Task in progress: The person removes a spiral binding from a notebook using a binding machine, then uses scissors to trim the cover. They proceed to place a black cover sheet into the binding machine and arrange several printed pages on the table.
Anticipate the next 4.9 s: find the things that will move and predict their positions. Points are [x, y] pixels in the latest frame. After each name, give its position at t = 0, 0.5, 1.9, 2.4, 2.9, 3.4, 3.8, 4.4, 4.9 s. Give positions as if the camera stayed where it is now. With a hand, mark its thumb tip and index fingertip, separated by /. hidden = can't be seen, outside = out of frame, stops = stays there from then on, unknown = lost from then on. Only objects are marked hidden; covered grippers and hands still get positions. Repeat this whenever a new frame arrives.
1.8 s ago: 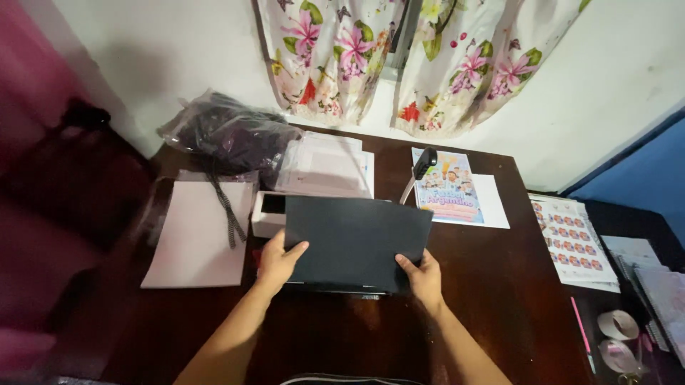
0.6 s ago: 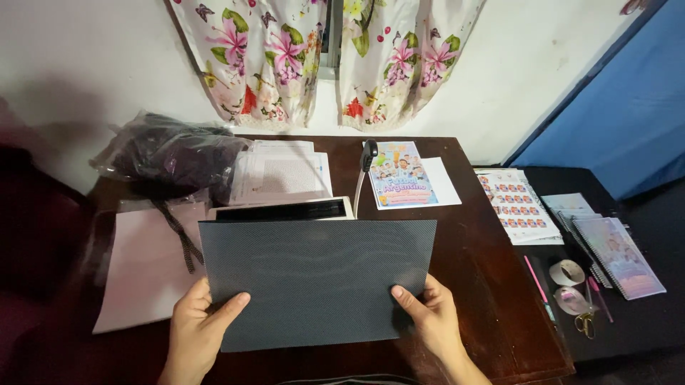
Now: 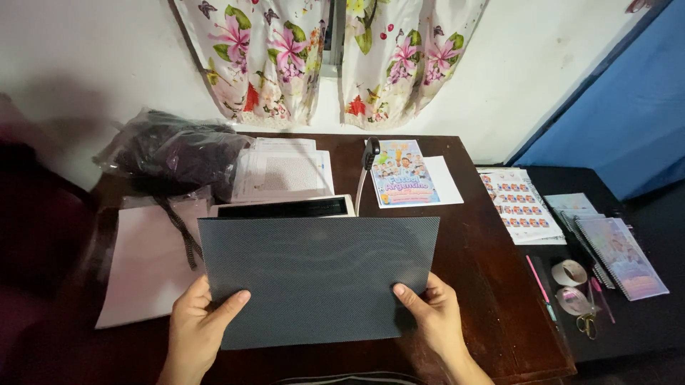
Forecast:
black cover sheet: [320, 280] [320, 281] [338, 269] [339, 269] [339, 269] [329, 274] [326, 277] [330, 265] [311, 283]
translucent plastic cover sheet: [320, 280] [320, 281] [338, 269] [339, 269] [339, 269] [329, 274] [326, 277] [330, 265] [311, 283]
left hand: [245, 293]/[240, 280] [244, 294]/[235, 292] [251, 289]/[249, 268] [252, 288]/[250, 271] [254, 289]/[250, 271] [248, 293]/[245, 272] [247, 291]/[244, 271] [248, 283]/[245, 268] [264, 290]/[239, 271]
right hand: [398, 288]/[393, 276] [398, 288]/[393, 276] [410, 279]/[408, 268] [410, 280]/[408, 269] [410, 281]/[408, 269] [406, 284]/[403, 274] [404, 287]/[400, 276] [400, 272]/[397, 261] [359, 279]/[375, 254]

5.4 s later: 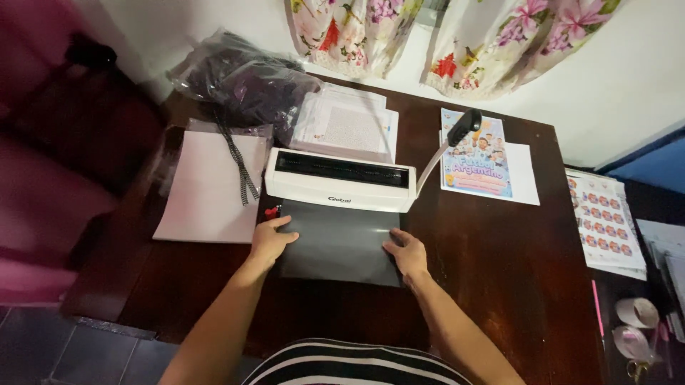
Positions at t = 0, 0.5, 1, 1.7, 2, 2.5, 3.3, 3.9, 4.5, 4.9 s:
black cover sheet: [340, 244] [338, 243] [337, 241] [336, 241] [336, 241] [337, 242] [343, 246] [340, 241] [340, 251] [338, 260]
translucent plastic cover sheet: [340, 244] [337, 241] [337, 240] [335, 241] [336, 240] [337, 241] [339, 240] [337, 235] [339, 247] [339, 259]
binding machine lever: [449, 142] [449, 142] [449, 142] [449, 142] [449, 142] [449, 142] [459, 221] [427, 243] [454, 165] [463, 148]
left hand: [297, 236]/[289, 218] [298, 232]/[289, 211] [314, 255]/[294, 220] [315, 262]/[329, 234] [315, 261]/[329, 235] [315, 262]/[330, 234] [315, 265]/[331, 233] [317, 263]/[331, 232] [313, 267]/[330, 237] [315, 285]/[328, 254]
right hand: [385, 243]/[393, 230] [381, 241]/[391, 225] [382, 240]/[392, 224] [381, 240]/[391, 225] [380, 240]/[389, 224] [470, 136]/[489, 120] [452, 235]/[460, 202] [421, 277]/[435, 248] [473, 136]/[474, 132] [443, 255]/[456, 243]

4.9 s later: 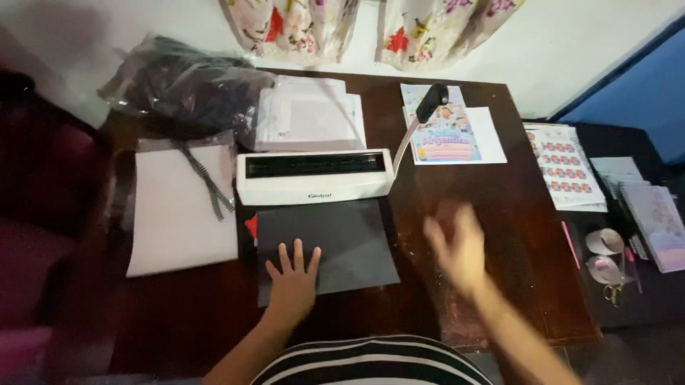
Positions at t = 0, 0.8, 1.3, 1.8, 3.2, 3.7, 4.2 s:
black cover sheet: [325, 250] [459, 229] [516, 233] [544, 246] stops
translucent plastic cover sheet: [325, 250] [471, 232] [512, 231] [447, 236] stops
colorful Futbol Argentino cover page with first pages: [442, 126] [442, 126] [442, 126] [442, 126] [458, 118] [451, 125] [446, 236]
left hand: [307, 280]/[314, 247] [458, 304]/[454, 251] [492, 263]/[490, 234] [408, 238]/[399, 227] unknown
right hand: [426, 227]/[436, 213] [455, 285]/[455, 249] [516, 260]/[501, 254] [585, 247]/[587, 245] [439, 163]/[443, 157] [442, 158]/[442, 158] [414, 285]/[414, 273]

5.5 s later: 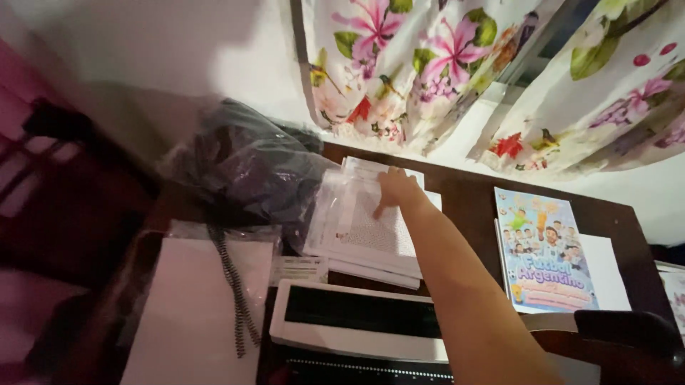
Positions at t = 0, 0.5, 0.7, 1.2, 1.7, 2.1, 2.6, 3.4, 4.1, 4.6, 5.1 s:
colorful Futbol Argentino cover page with first pages: hidden hidden hidden [316, 367] [445, 371] [436, 376] [424, 371] outside outside outside outside
stack of printed activity pages: [369, 222] [373, 223] [372, 217] outside [468, 384] [440, 384] [426, 376] outside outside outside outside
right hand: [377, 223]/[382, 181] [381, 219]/[385, 184] [394, 196]/[394, 185] outside/[523, 382] outside outside outside/[458, 383] outside outside outside outside

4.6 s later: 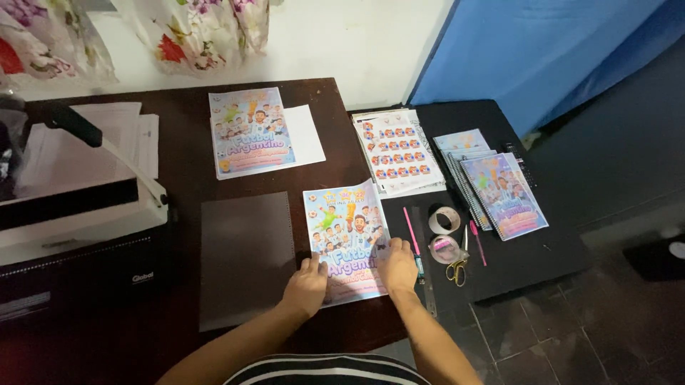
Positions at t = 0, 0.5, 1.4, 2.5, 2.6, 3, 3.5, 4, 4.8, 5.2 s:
binding machine lever: [94, 139] [94, 139] [94, 139] [94, 139] [94, 139] [94, 139] [94, 139] [94, 139] [128, 238] [156, 273]
colorful Futbol Argentino cover page with first pages: [349, 242] [350, 236] [138, 219] [108, 281] [108, 279] [102, 277] [86, 277] [76, 280] [65, 285] [64, 285]
left hand: [320, 281]/[322, 263] [316, 282]/[317, 259] [49, 234]/[47, 224] [56, 316]/[45, 288] [54, 313]/[49, 289] [34, 314]/[23, 299] [18, 326]/outside [82, 309]/[75, 283] stops
right hand: [378, 261]/[391, 244] [385, 252]/[393, 245] [205, 217]/[207, 202] [165, 279]/[195, 257] [163, 275]/[193, 253] [165, 275]/[193, 251] [158, 274]/[189, 250] [148, 275]/[180, 250] [148, 268]/[147, 241] [165, 309]/[167, 286]

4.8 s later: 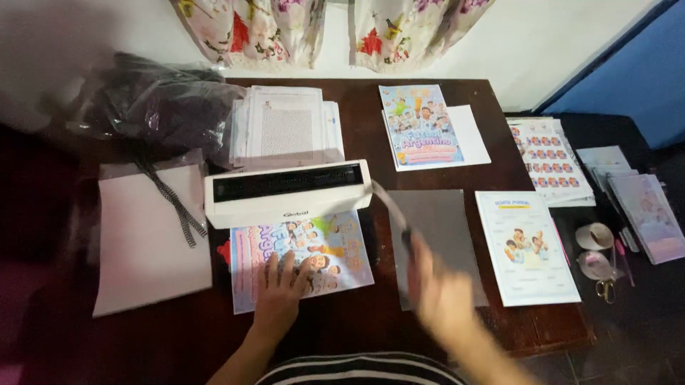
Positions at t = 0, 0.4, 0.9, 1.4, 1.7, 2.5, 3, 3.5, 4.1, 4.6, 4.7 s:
binding machine lever: [405, 230] [397, 262] [395, 130] [399, 138] stops
colorful Futbol Argentino cover page with first pages: [300, 260] [300, 260] [299, 258] [367, 242] [415, 238] [424, 250] stops
left hand: [303, 284]/[306, 259] [307, 286]/[308, 261] [304, 287]/[305, 263] [340, 275]/[337, 267] [393, 249]/[386, 239] [404, 257]/[379, 228] [447, 279]/[442, 257] [479, 309]/[491, 286] [491, 316]/[484, 285] stops
right hand: [413, 259]/[419, 234] [399, 295]/[411, 276] [394, 119]/[415, 102] [446, 284]/[448, 254] [456, 281]/[457, 277] [455, 288]/[463, 271] [529, 262]/[551, 258] [526, 267]/[548, 269] [526, 271]/[544, 267] [529, 267]/[540, 260] [529, 267]/[539, 262]

